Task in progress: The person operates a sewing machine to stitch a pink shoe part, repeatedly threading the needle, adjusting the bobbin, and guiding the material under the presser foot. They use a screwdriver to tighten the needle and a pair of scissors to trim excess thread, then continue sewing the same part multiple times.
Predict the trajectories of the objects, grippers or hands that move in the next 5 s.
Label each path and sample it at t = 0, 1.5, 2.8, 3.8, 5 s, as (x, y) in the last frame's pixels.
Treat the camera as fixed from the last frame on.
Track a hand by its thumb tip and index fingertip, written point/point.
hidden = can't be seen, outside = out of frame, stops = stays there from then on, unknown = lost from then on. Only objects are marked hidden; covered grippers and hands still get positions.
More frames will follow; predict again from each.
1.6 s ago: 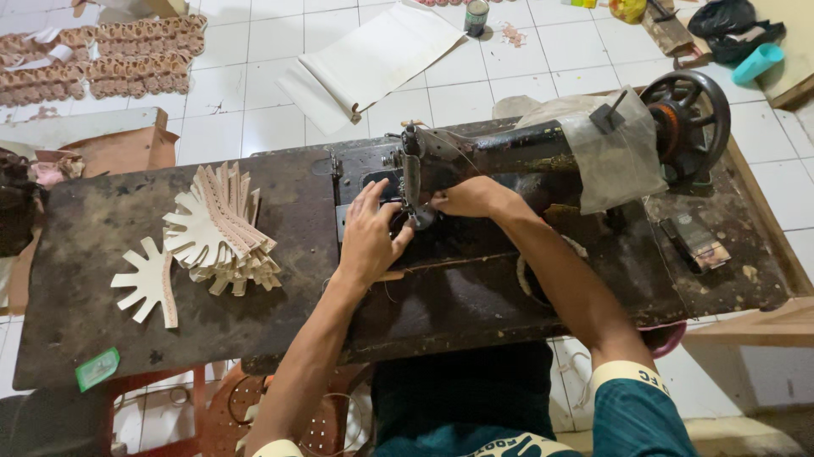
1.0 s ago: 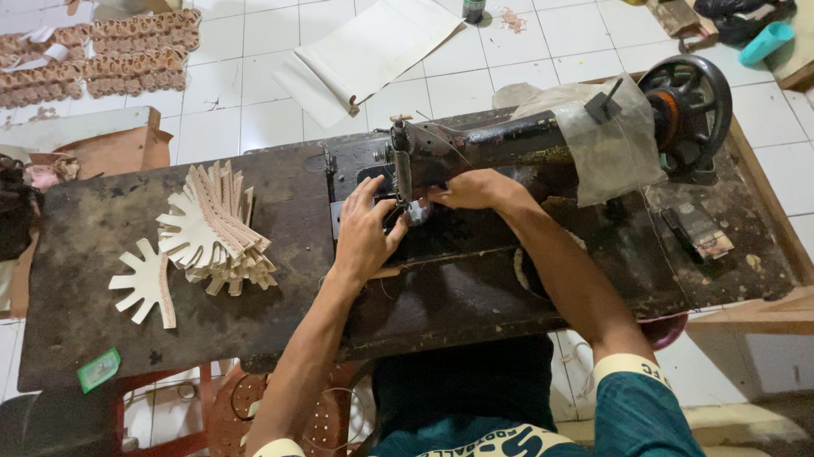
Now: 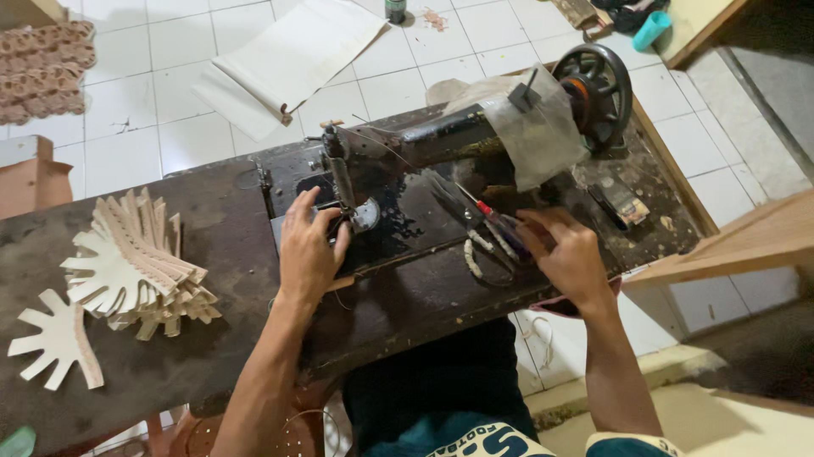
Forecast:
purple-handled screwdriver: (497, 222) (350, 98) (327, 105) (363, 197) hidden
left hand: (344, 227)/(335, 212) (341, 187)/(353, 168) (345, 195)/(356, 177) (367, 218)/(366, 205) (364, 221)/(373, 213)
right hand: (519, 228)/(523, 208) (348, 104)/(348, 78) (336, 126)/(320, 76) (350, 209)/(350, 171) (363, 215)/(383, 183)

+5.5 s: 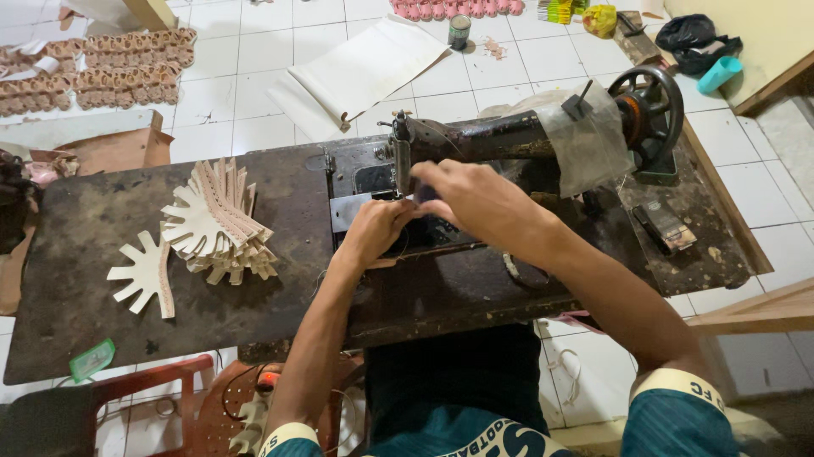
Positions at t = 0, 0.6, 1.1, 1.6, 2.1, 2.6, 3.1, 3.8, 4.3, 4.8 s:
purple-handled screwdriver: (424, 193) (417, 189) (419, 189) (422, 188) (425, 188) (463, 37) (407, 98) hidden hidden hidden
left hand: (414, 212)/(418, 208) (413, 213)/(417, 208) (414, 216)/(417, 209) (410, 212)/(416, 207) (410, 218)/(417, 213) (356, 153)/(357, 135) (394, 182)/(404, 167) (395, 178)/(401, 164) (440, 143)/(443, 126) (363, 205)/(366, 184)
right hand: (420, 208)/(428, 181) (411, 200)/(429, 179) (409, 209)/(439, 191) (405, 201)/(439, 186) (403, 211)/(425, 182) (447, 36)/(459, 25) (393, 107)/(417, 101) (402, 123)/(420, 123) (404, 73)/(426, 70) (590, 199)/(572, 209)

